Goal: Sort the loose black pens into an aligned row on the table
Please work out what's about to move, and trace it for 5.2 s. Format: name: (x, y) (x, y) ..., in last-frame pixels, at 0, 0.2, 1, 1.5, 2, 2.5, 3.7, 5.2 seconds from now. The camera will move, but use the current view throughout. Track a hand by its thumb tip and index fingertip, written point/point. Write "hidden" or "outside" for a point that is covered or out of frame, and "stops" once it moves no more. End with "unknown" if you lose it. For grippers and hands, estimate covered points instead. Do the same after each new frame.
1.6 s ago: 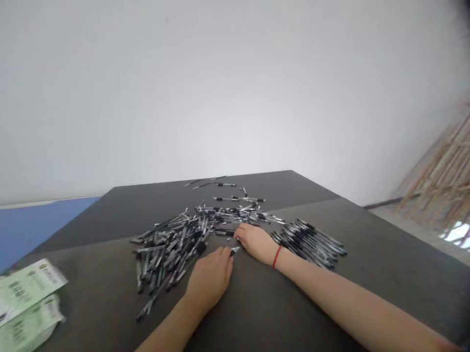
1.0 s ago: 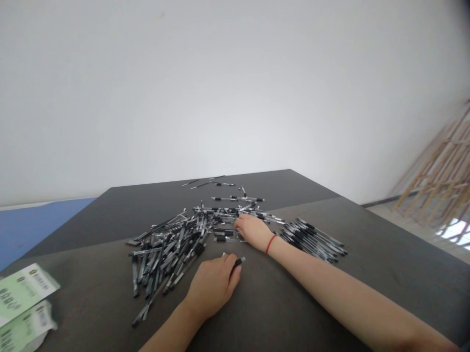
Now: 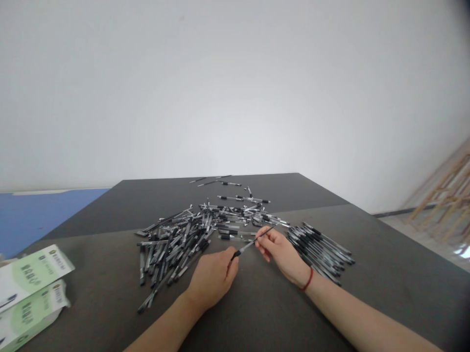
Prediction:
thin pen ink refill: (256, 240) (255, 241) (258, 238) (245, 247) hidden hidden hidden hidden
small silver pen tip: hidden hidden hidden hidden hidden hidden (254, 242) (248, 252)
right hand: (257, 236)/(257, 237) (261, 234)/(261, 235) (254, 241)/(255, 241) (256, 237)/(255, 236) (236, 224)/(233, 227) (233, 222)/(230, 222) (256, 244)/(254, 247) (251, 254)/(247, 252)

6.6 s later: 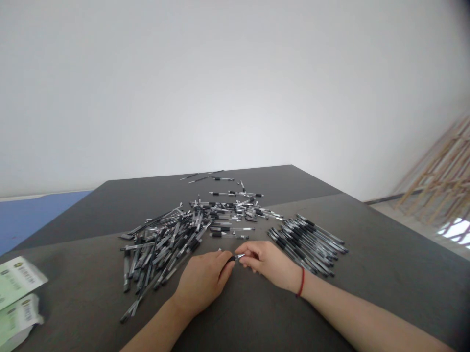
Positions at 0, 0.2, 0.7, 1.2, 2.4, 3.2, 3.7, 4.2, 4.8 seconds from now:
clear pen with black grip: (231, 258) (231, 259) (232, 259) (231, 259) (231, 259) (231, 259) (232, 256) (233, 261) (243, 279)
small silver pen tip: (239, 256) (240, 257) (240, 257) (238, 257) (239, 258) (240, 256) (242, 253) (245, 258) (258, 280)
left hand: (231, 263)/(229, 266) (231, 264)/(230, 266) (232, 264)/(230, 266) (232, 263)/(230, 265) (231, 263)/(230, 265) (231, 263)/(233, 260) (227, 261)/(229, 262) (231, 264)/(230, 266) (241, 286)/(238, 287)
right hand: (242, 260)/(238, 258) (243, 260)/(244, 260) (242, 259)/(242, 262) (241, 259)/(242, 261) (241, 259)/(243, 262) (241, 262)/(242, 260) (244, 255)/(247, 257) (242, 229)/(238, 232) (229, 229)/(226, 232)

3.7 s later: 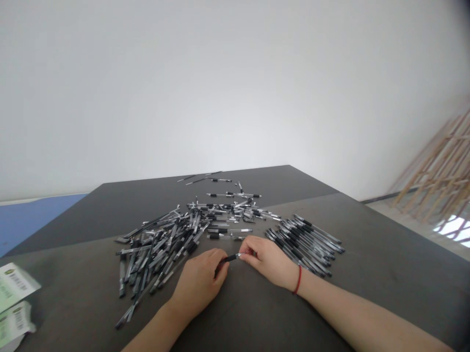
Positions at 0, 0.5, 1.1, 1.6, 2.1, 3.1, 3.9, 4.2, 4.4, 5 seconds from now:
clear pen with black grip: (229, 258) (231, 263) (240, 281) (232, 265) (233, 264) (227, 255) (231, 257) (231, 259) (232, 261) (238, 258)
small silver pen tip: (239, 255) (243, 260) (255, 281) (245, 262) (244, 261) (238, 249) hidden hidden hidden hidden
clear pen cap with black clip: hidden hidden hidden hidden hidden (244, 225) (243, 252) (240, 256) (240, 259) (249, 256)
left hand: (225, 263)/(227, 264) (229, 267)/(228, 268) (238, 288)/(235, 289) (230, 271)/(236, 265) (230, 270)/(236, 261) (227, 260)/(230, 258) (227, 264)/(232, 256) stops
right hand: (242, 257)/(244, 258) (240, 231)/(236, 234) (226, 231)/(224, 233) (240, 242)/(236, 243) (256, 211)/(253, 214) (246, 226)/(243, 227) (244, 257)/(238, 254) (243, 257)/(239, 263) (242, 260)/(239, 266) (245, 261)/(247, 260)

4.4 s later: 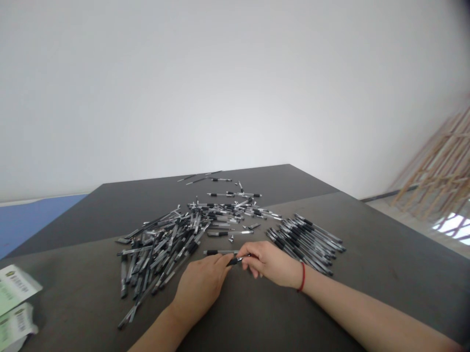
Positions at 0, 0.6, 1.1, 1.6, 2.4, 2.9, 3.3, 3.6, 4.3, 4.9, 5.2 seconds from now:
clear pen with black grip: (234, 261) (240, 258) (273, 255) (274, 274) hidden hidden hidden hidden hidden hidden hidden
clear pen barrel with black grip: (220, 251) (220, 251) (228, 254) (219, 260) (231, 269) (215, 264) hidden hidden hidden hidden hidden
clear pen with black grip: hidden hidden (218, 239) (218, 239) (218, 239) (218, 239) (218, 239) (218, 239) (218, 239) (226, 250) (206, 256)
left hand: (228, 268)/(232, 258) (227, 266)/(231, 257) (221, 259)/(222, 251) (222, 260)/(223, 253) (224, 268)/(233, 270) (219, 261)/(220, 264) (210, 253)/(216, 254) (211, 252)/(213, 254) (216, 255)/(221, 258) (214, 245)/(215, 235) (214, 248)/(221, 252)
right hand: (244, 259)/(240, 266) (247, 261)/(249, 260) (291, 268)/(294, 269) (273, 248)/(276, 250) (268, 244)/(270, 246) (229, 230)/(230, 229) (228, 222)/(227, 223) (236, 225)/(236, 226) (238, 234)/(239, 234) (235, 255)/(234, 255) (230, 250)/(228, 249)

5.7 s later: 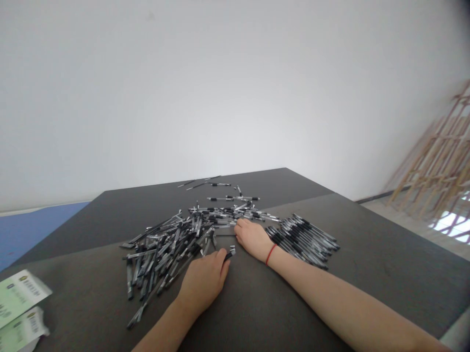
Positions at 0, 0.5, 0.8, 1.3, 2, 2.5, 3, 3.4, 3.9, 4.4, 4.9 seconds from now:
thin pen ink refill: (228, 235) (245, 234) (247, 234) (247, 234) (248, 233) (247, 232) (246, 234) (234, 248) hidden hidden hidden
left hand: (226, 261)/(225, 263) (224, 257)/(221, 262) (223, 257)/(220, 264) (223, 257)/(220, 265) (224, 258)/(220, 267) (224, 258)/(220, 267) (224, 257)/(222, 264) (226, 258)/(225, 259) (229, 261)/(232, 255) (231, 265)/(230, 267) (227, 259)/(226, 264)
right hand: (237, 235)/(237, 237) (261, 217)/(262, 221) (262, 219)/(263, 224) (262, 219)/(265, 223) (262, 219)/(264, 223) (262, 219)/(265, 224) (261, 220)/(262, 224) (247, 246)/(247, 239) (245, 236)/(241, 237) (234, 239)/(229, 239) (240, 246)/(238, 247)

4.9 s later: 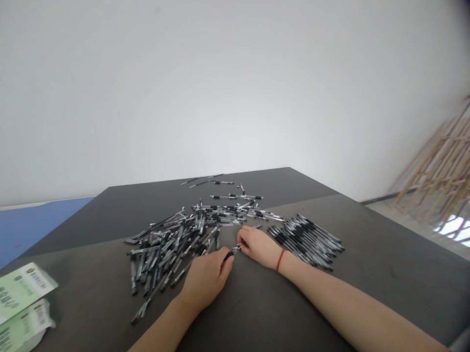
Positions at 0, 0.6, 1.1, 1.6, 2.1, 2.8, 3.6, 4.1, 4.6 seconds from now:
small silver pen tip: hidden (244, 246) (239, 253) (239, 259) (241, 257) (239, 259) (241, 255) (239, 251) (235, 250)
clear pen cap with black clip: (258, 228) (258, 228) (258, 228) (258, 228) (258, 228) (258, 228) (255, 231) (253, 233) (243, 244)
right hand: (244, 244)/(241, 246) (242, 246)/(244, 246) (240, 255)/(240, 253) (240, 257)/(245, 268) (242, 265)/(241, 261) (242, 259)/(244, 260) (254, 231)/(249, 229) (257, 233)/(256, 237) (244, 239)/(245, 240)

